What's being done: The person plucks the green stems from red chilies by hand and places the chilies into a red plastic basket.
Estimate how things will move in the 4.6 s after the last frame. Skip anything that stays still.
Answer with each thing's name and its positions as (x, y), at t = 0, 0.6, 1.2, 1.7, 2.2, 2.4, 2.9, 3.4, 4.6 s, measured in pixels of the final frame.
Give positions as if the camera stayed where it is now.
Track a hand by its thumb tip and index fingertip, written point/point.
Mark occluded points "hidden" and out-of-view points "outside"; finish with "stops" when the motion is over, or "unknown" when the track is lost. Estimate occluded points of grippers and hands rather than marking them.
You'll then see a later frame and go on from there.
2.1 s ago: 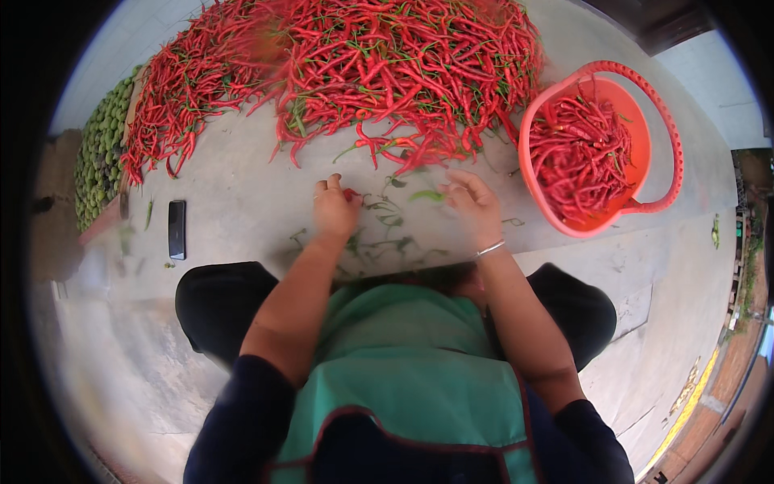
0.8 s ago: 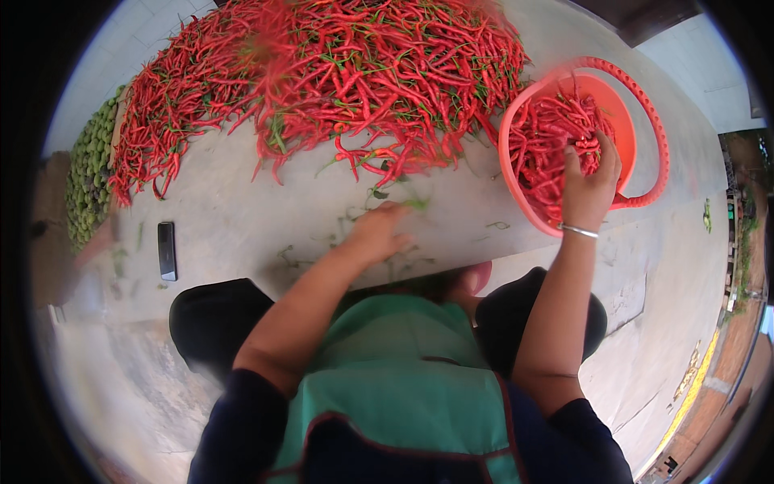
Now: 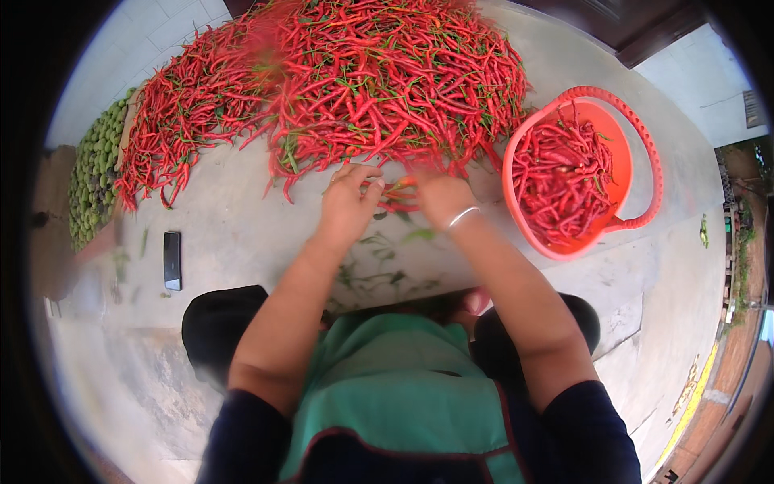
bunch of red chilies: (397, 194) (387, 204) (403, 211) (400, 189) (448, 195) (479, 202) (466, 213) (542, 157) hidden
left hand: (379, 185)/(376, 176) (394, 218)/(375, 213) (390, 210)/(392, 196) (360, 183)/(353, 176) (413, 210)/(409, 210) (448, 218)/(443, 227) (445, 225)/(437, 231) (390, 210)/(381, 216) (408, 220)/(404, 231)
right hand: (420, 193)/(424, 184) (405, 221)/(412, 211) (401, 220)/(409, 211) (403, 196)/(411, 195) (458, 204)/(466, 194) (489, 219)/(492, 206) (471, 242)/(472, 231) (521, 166)/(521, 158) (416, 207)/(410, 200)

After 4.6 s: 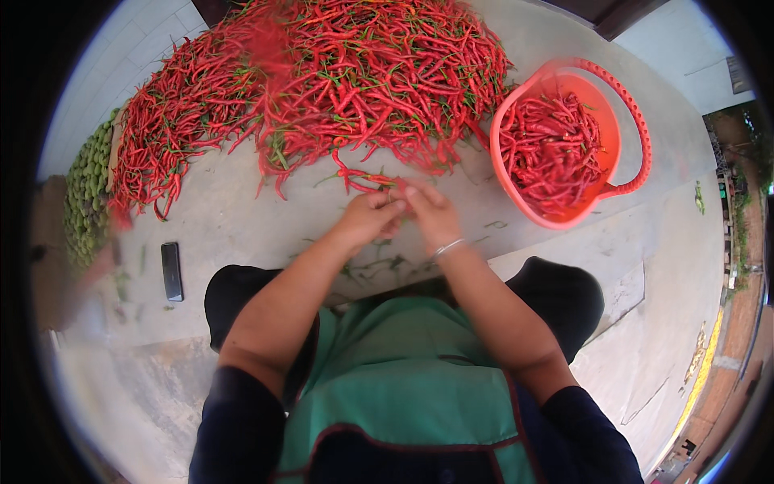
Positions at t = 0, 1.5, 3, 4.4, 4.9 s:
bunch of red chilies: (399, 200) (350, 218) (362, 203) (333, 238) (447, 181)
left hand: (403, 202)/(400, 214) (346, 187)/(344, 199) (327, 181)/(333, 185) (317, 246)/(313, 241) (395, 211)/(386, 213)
right hand: (409, 188)/(403, 182) (348, 209)/(355, 213) (383, 206)/(386, 196) (344, 236)/(342, 233) (456, 196)/(458, 184)

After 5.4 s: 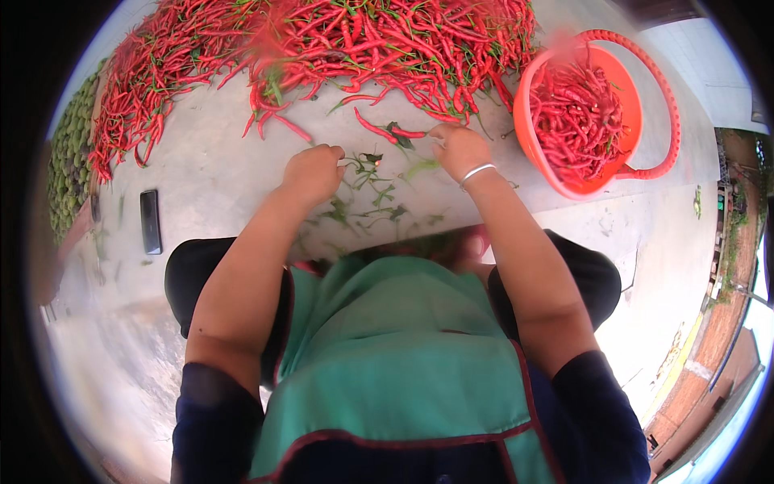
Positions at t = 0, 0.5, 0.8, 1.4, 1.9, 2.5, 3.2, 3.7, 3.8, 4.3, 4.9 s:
bunch of long red chilies: (389, 131) (393, 122) (415, 137) (415, 120) (443, 139) (420, 99) (421, 66) (431, 56) (431, 56) (447, 60) (452, 59)
left hand: (340, 169)/(338, 158) (363, 152)/(357, 147) (390, 168)/(383, 163) (379, 156)/(374, 152) (400, 168)/(390, 167) (380, 196)/(379, 178) (379, 76)/(379, 67) (390, 75)/(396, 79) (398, 79)/(404, 90) (378, 79)/(396, 98) (368, 78)/(382, 101)
right hand: (436, 148)/(437, 135) (377, 135)/(382, 128) (396, 151)/(396, 150) (403, 136)/(410, 134) (421, 150)/(427, 146) (418, 115)/(443, 100) (430, 38)/(417, 44) (437, 37)/(423, 37) (442, 36)/(425, 37) (463, 28)/(440, 31) (457, 38)/(445, 40)

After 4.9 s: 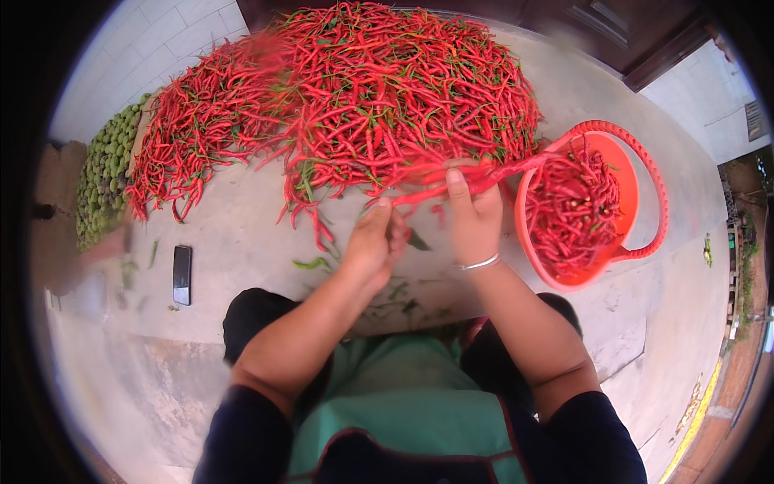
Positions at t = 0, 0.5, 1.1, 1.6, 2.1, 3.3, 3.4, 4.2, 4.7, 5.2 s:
bunch of long red chilies: (453, 184) (440, 199) (416, 194) (370, 207) (369, 200) (386, 202) (388, 201) hidden hidden hidden
small bunch of red chilies: hidden hidden hidden hidden hidden hidden hidden hidden (326, 231) (416, 249)
left hand: (386, 198)/(396, 219) (409, 211)/(413, 186) (400, 215)/(412, 206) (374, 184)/(386, 192) (372, 187)/(383, 190) (386, 226)/(377, 215) (389, 229)/(381, 217) (354, 222)/(349, 222) (338, 239)/(332, 242) (416, 259)/(412, 254)
right hand: (455, 171)/(446, 170) (433, 190)/(424, 193) (421, 195)/(420, 204) (404, 229)/(409, 236) (412, 220)/(417, 222) (417, 224)/(421, 226) (419, 222)/(422, 225) (461, 214)/(468, 201) (402, 238)/(405, 235) (407, 271)/(407, 267)

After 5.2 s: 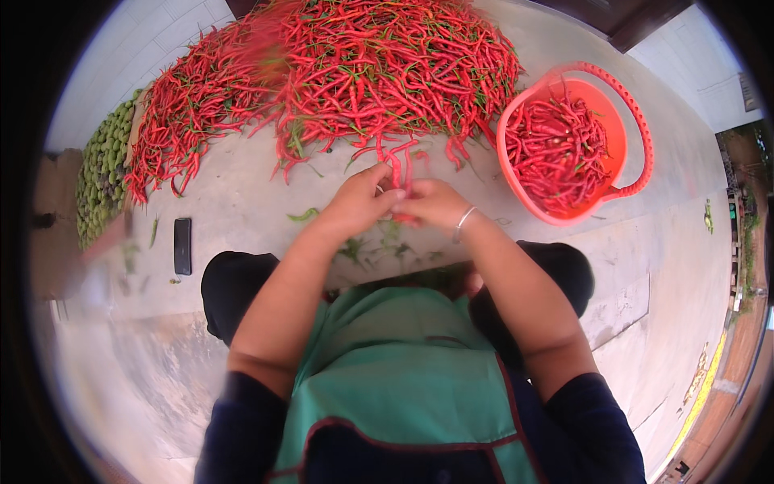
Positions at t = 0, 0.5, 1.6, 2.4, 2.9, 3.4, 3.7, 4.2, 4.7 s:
small bunch of red chilies: (400, 181) (415, 201) (410, 201) (433, 196) (424, 203) hidden hidden hidden hidden
small red chili: hidden hidden hidden hidden hidden hidden (427, 163) (389, 204) (395, 218)
left hand: (400, 189)/(397, 187) (392, 232)/(397, 235) (386, 227)/(388, 243) (379, 213)/(387, 213) (392, 221)/(389, 228) (395, 226)/(391, 213) (385, 220)/(383, 208) (377, 201)/(375, 192) (388, 221)/(388, 216)
right hand: (393, 202)/(393, 202) (400, 207)/(399, 211) (397, 208)/(394, 210) (435, 189)/(429, 197) (416, 210)/(406, 214) (503, 146)/(505, 142) (426, 166)/(433, 165) (386, 201)/(384, 198) (399, 221)/(399, 212)

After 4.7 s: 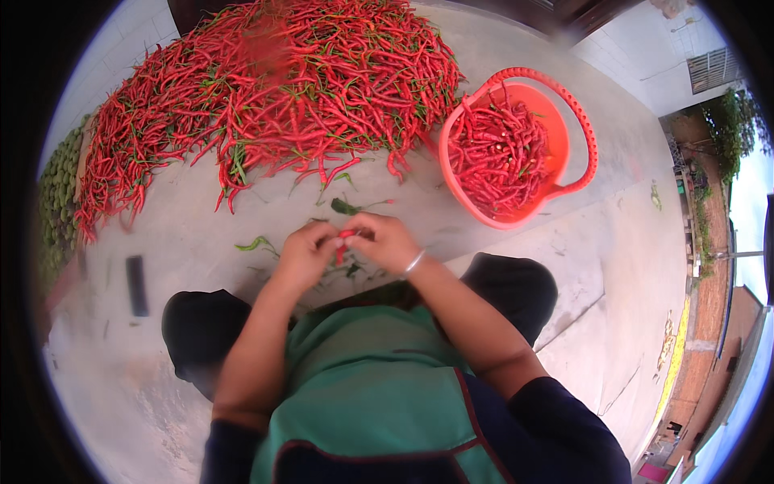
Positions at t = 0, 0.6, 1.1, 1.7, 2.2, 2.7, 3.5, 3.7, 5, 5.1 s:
small red chili: (343, 241) (460, 152) hidden hidden hidden hidden hidden hidden hidden hidden
pair of red chilies: (335, 168) (335, 168) (326, 176) (348, 201) (365, 216) (429, 181) hidden hidden hidden hidden
long red chili: hidden hidden hidden (337, 175) (337, 175) (337, 175) (344, 183) (360, 186) hidden hidden
green chili: (254, 244) (254, 244) (254, 244) (254, 244) (254, 244) (254, 244) (254, 244) (254, 244) (259, 237) (296, 235)
dark green leaf: (343, 207) (343, 207) (343, 207) (343, 207) (343, 207) (343, 207) (343, 207) (342, 209) (336, 216) (325, 249)
left hand: (337, 244)/(337, 238) (341, 245)/(340, 229) (338, 251)/(338, 237) (323, 227)/(318, 230) (351, 236)/(357, 248) (363, 237)/(365, 243) (328, 223)/(324, 212) (338, 220)/(336, 220) (278, 251)/(268, 235) (315, 269)/(309, 249)
right hand: (348, 243)/(347, 234) (444, 160)/(448, 147) (323, 188)/(333, 176) (356, 212)/(364, 207) (354, 223)/(357, 217) (430, 176)/(424, 182) (352, 189)/(351, 181) (356, 194)/(357, 193) (351, 221)/(344, 205) (345, 253)/(335, 239)

